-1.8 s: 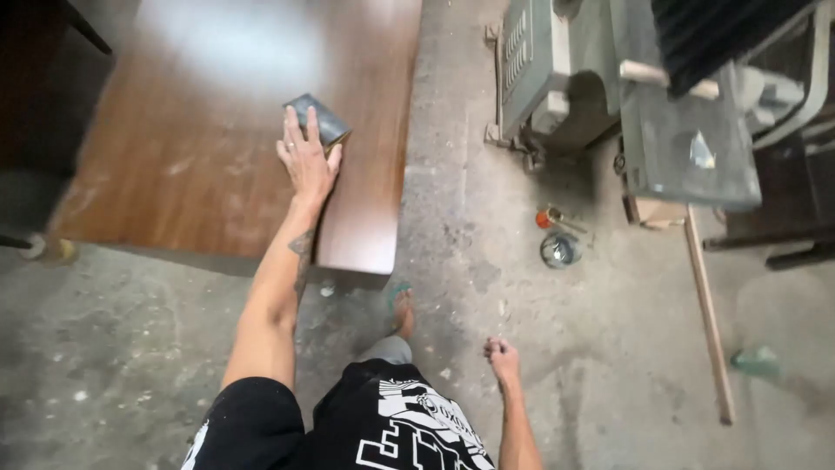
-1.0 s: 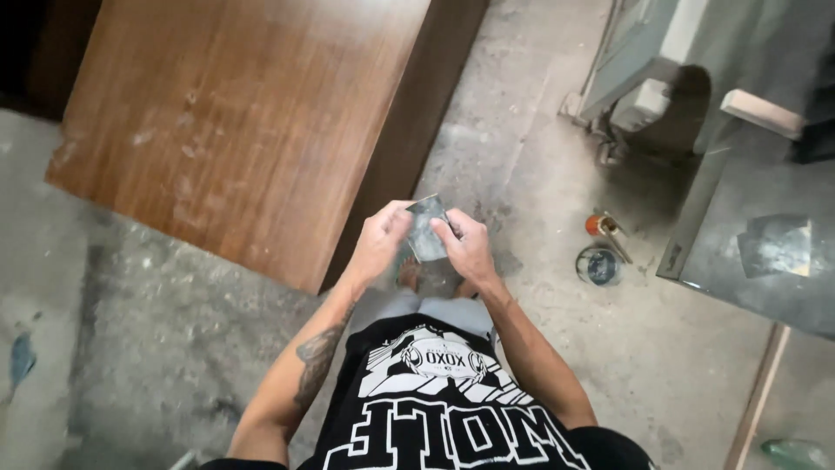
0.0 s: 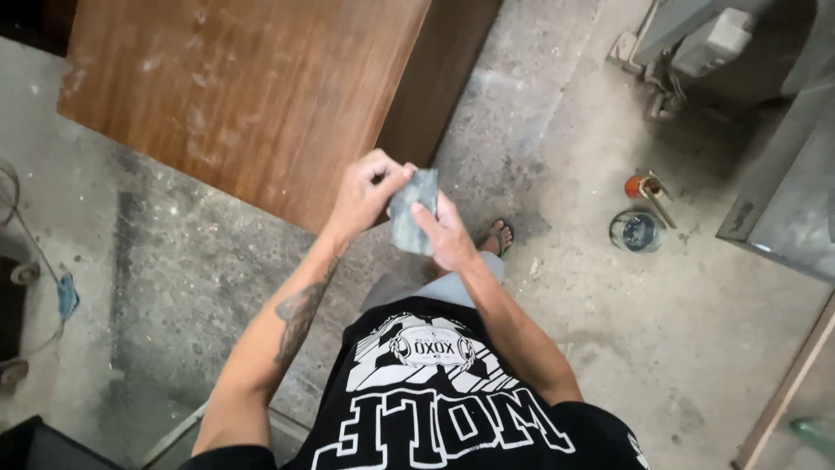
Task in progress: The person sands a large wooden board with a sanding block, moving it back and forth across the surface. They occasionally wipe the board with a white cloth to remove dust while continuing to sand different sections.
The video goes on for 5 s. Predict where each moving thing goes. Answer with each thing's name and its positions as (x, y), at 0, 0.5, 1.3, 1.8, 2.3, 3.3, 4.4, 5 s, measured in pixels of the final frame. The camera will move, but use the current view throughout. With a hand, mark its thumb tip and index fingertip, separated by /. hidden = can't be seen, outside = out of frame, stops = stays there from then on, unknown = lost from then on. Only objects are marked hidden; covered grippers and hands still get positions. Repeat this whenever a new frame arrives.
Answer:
gray sanding block: (414, 210) (453, 200) (312, 137) outside (332, 105) outside (343, 14) outside
left hand: (412, 170)/(403, 183) (322, 150)/(329, 142) (284, 137)/(254, 108) (239, 102)/(203, 81) (221, 75)/(177, 62) (217, 64)/(174, 52) stops
right hand: (405, 211)/(398, 190) (450, 194)/(460, 171) (313, 145)/(298, 117) (346, 25)/outside (320, 155)/(302, 104) outside (340, 68)/(325, 5) outside

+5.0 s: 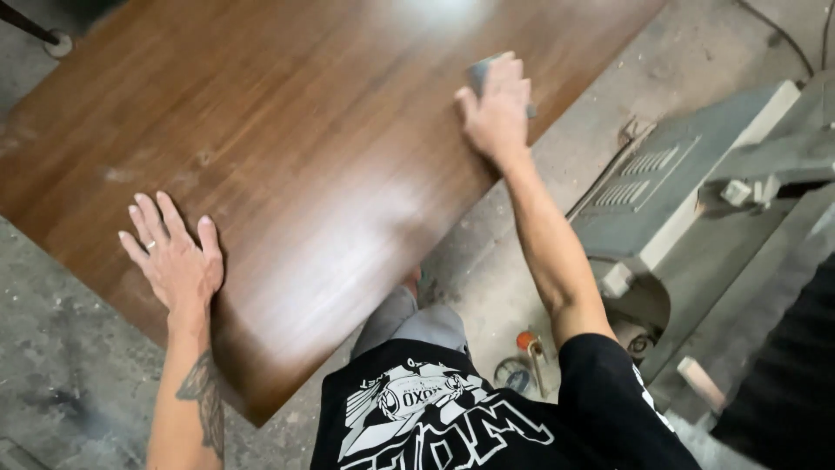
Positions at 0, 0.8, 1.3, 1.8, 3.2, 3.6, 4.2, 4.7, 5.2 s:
gray sanding block: (500, 86) (463, 107) (496, 39) outside (559, 12) (571, 4) (571, 11) (553, 31) (566, 27)
left hand: (205, 224)/(158, 195) (270, 165)/(224, 137) (335, 127)/(293, 95) (337, 122)/(298, 87) (340, 123)/(300, 93) stops
right hand: (462, 92)/(502, 57) (430, 140)/(449, 89) (468, 68)/(491, 22) (484, 2)/outside (511, 18)/outside (520, 9)/outside (521, 13)/outside (506, 45)/(549, 7) (514, 29)/(562, 1)

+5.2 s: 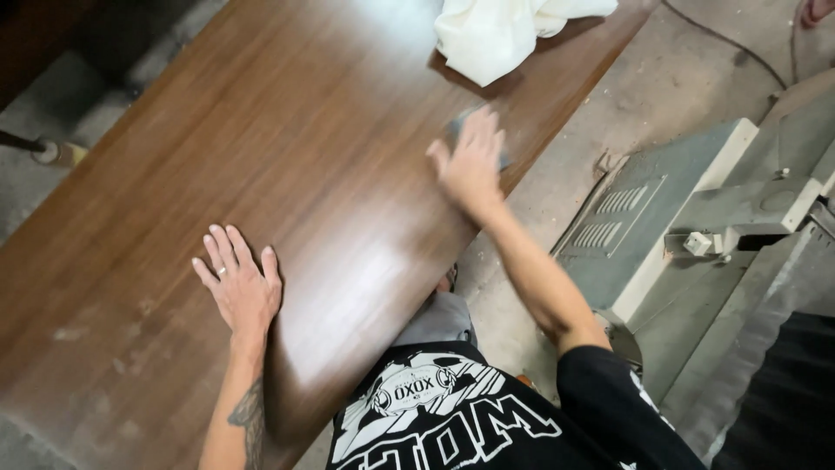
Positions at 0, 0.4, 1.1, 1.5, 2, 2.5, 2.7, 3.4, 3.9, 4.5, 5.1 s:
gray sanding block: (479, 140) (447, 168) (467, 146) (392, 231) (386, 238) (435, 165) (437, 159) (436, 164) (494, 115) (533, 61) (533, 61)
left hand: (272, 253)/(232, 230) (271, 254)/(232, 231) (271, 255)/(232, 233) (359, 246)/(341, 208) (375, 207)/(382, 220) (293, 192)/(265, 166) (294, 183)/(264, 156) (295, 183)/(264, 155) (293, 185)/(264, 159) (471, 162)/(465, 126) (458, 190)/(450, 159)
right hand: (430, 146)/(472, 116) (411, 179)/(444, 139) (425, 152)/(464, 119) (395, 238)/(384, 219) (377, 269)/(373, 235) (399, 185)/(419, 145) (400, 180)/(424, 142) (405, 196)/(421, 150) (455, 128)/(481, 93) (498, 66)/(522, 43) (499, 65)/(520, 40)

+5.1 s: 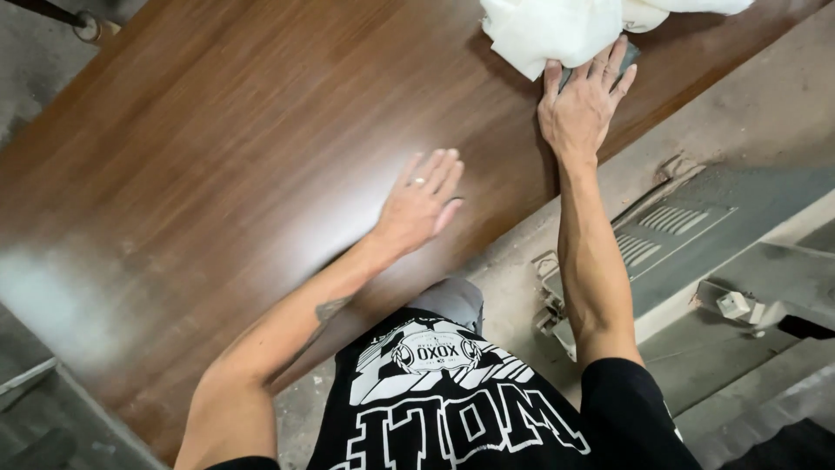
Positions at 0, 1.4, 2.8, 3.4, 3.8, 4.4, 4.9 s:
gray sanding block: (599, 65) (466, 140) (418, 174) (579, 119) (578, 109) (499, 140) (421, 206)
left hand: (461, 202)/(460, 165) (295, 198)/(262, 161) (302, 190)/(273, 152) (520, 172)/(519, 126) (344, 144)/(317, 108) (310, 194)/(278, 164) (305, 197)/(269, 169)
right hand: (552, 61)/(592, 30) (424, 145)/(466, 113) (385, 212)/(394, 166) (638, 99)/(617, 94) (529, 131)/(549, 91) (462, 165)/(477, 126) (395, 234)/(400, 189)

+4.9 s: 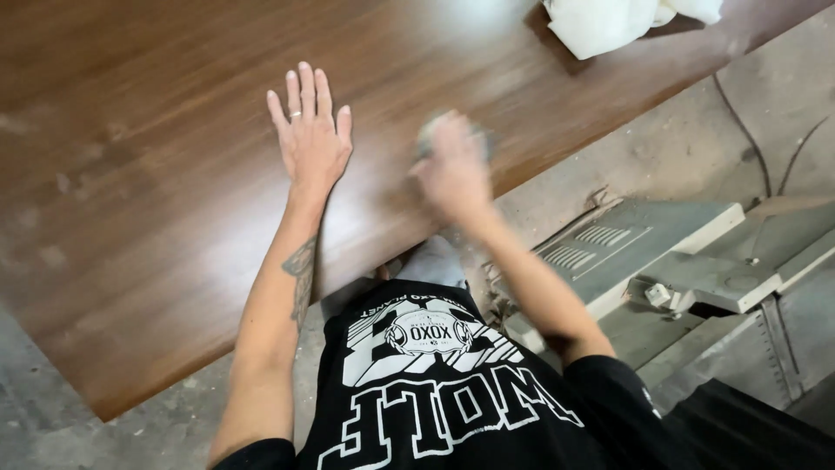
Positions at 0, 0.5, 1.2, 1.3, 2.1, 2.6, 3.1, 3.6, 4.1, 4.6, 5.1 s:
gray sanding block: (454, 142) (516, 102) (458, 160) (526, 133) (443, 123) (446, 88) (407, 101) (378, 121) (360, 115) (573, 17) (411, 96)
white cloth: (613, 18) (613, 18) (613, 18) (613, 18) (613, 18) (613, 18) (613, 18) (613, 18) outside outside outside
left hand: (346, 110)/(318, 70) (349, 110)/(318, 70) (351, 108)/(321, 66) (351, 108)/(321, 66) (378, 158)/(360, 116) (200, 145)/(147, 108) (198, 141)/(149, 106) (309, 126)/(285, 85) (392, 115)/(372, 85) (626, 32)/outside (454, 74)/(426, 49)
right hand: (420, 170)/(439, 122) (473, 101)/(509, 72) (420, 190)/(443, 144) (493, 149)/(524, 111) (411, 153)/(426, 105) (414, 105)/(431, 66) (374, 137)/(385, 84) (358, 155)/(353, 108) outside outside outside

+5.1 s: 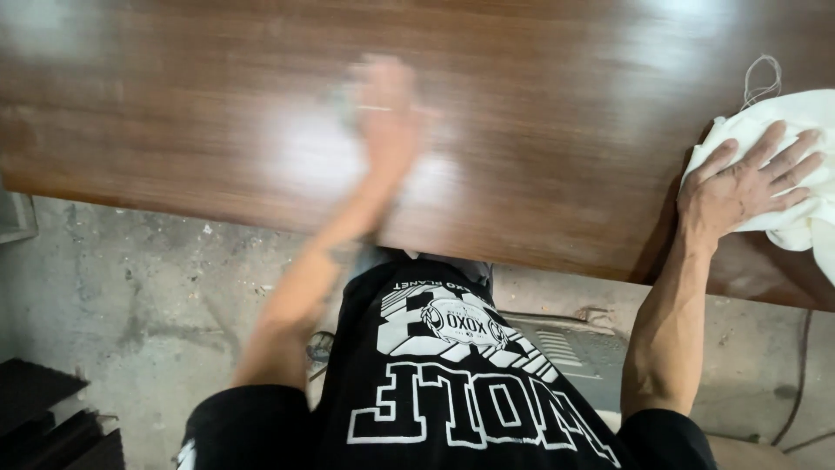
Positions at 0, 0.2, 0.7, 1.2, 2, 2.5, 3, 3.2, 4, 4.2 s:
gray sanding block: (365, 102) (575, 132) (254, 100) (184, 155) (107, 160) (258, 205) (178, 207) (58, 190) (35, 196) (5, 173)
white cloth: (776, 166) (776, 169) (750, 181) (590, 162) (447, 95) (438, 104) (451, 124) (448, 125) (279, 112) (269, 110)
left hand: (427, 109)/(401, 69) (617, 191)/(625, 134) (319, 97)/(250, 70) (241, 147)/(190, 118) (145, 162)/(114, 129) (300, 244)/(285, 209) (222, 213)/(187, 182) (95, 171)/(46, 164) (63, 195)/(25, 165) (51, 177)/(0, 148)
right hand: (739, 139)/(783, 121) (744, 141)/(791, 122) (739, 143)/(788, 127) (580, 128)/(606, 98) (455, 72)/(481, 40) (452, 69)/(482, 37) (455, 73)/(490, 38) (457, 76)/(484, 46) (310, 76)/(347, 43) (300, 75)/(342, 46)

